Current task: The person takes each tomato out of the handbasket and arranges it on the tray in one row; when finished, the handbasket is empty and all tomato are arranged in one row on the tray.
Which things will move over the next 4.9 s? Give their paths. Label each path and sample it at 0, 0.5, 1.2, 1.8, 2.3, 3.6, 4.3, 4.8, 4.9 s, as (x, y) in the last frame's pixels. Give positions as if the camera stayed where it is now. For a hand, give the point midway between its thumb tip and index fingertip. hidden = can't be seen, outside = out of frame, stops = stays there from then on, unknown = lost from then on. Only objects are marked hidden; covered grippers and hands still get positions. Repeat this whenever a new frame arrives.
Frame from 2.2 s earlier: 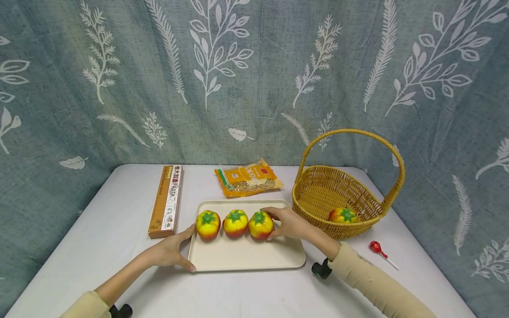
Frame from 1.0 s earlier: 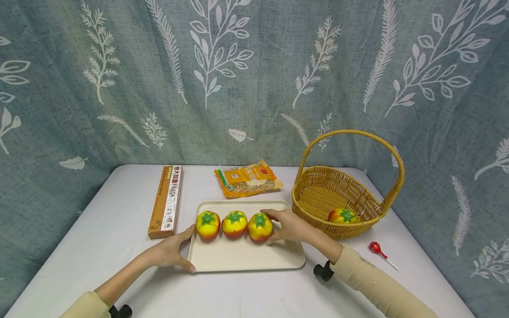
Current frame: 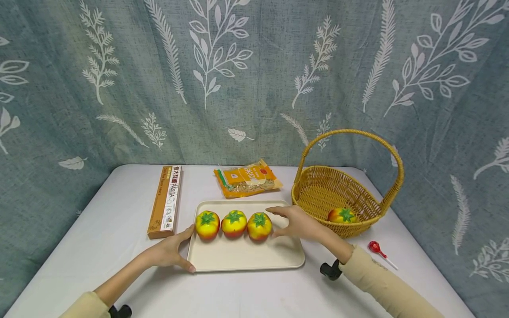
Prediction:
yellow-red tomato: (342, 217) (342, 217) (342, 217) (342, 217) (342, 217) (338, 216) (337, 208) (335, 199) (332, 198)
right hand: (275, 220) (282, 216) (303, 206) (321, 204) (332, 208) (342, 212) (341, 202) (340, 194) (339, 193)

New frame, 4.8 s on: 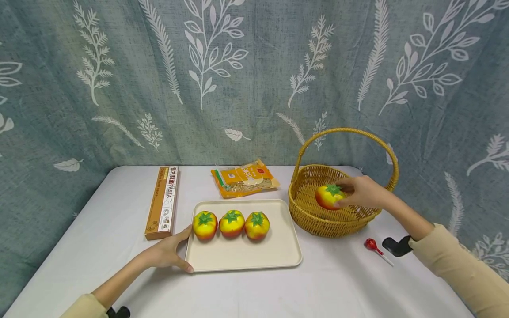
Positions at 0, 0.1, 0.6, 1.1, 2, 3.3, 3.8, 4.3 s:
yellow-red tomato: (331, 197) (328, 196) (319, 195) (312, 193) (292, 209) (283, 223) stops
right hand: (336, 192) (335, 191) (328, 191) (322, 193) (301, 207) (291, 220) (291, 217) (291, 214)

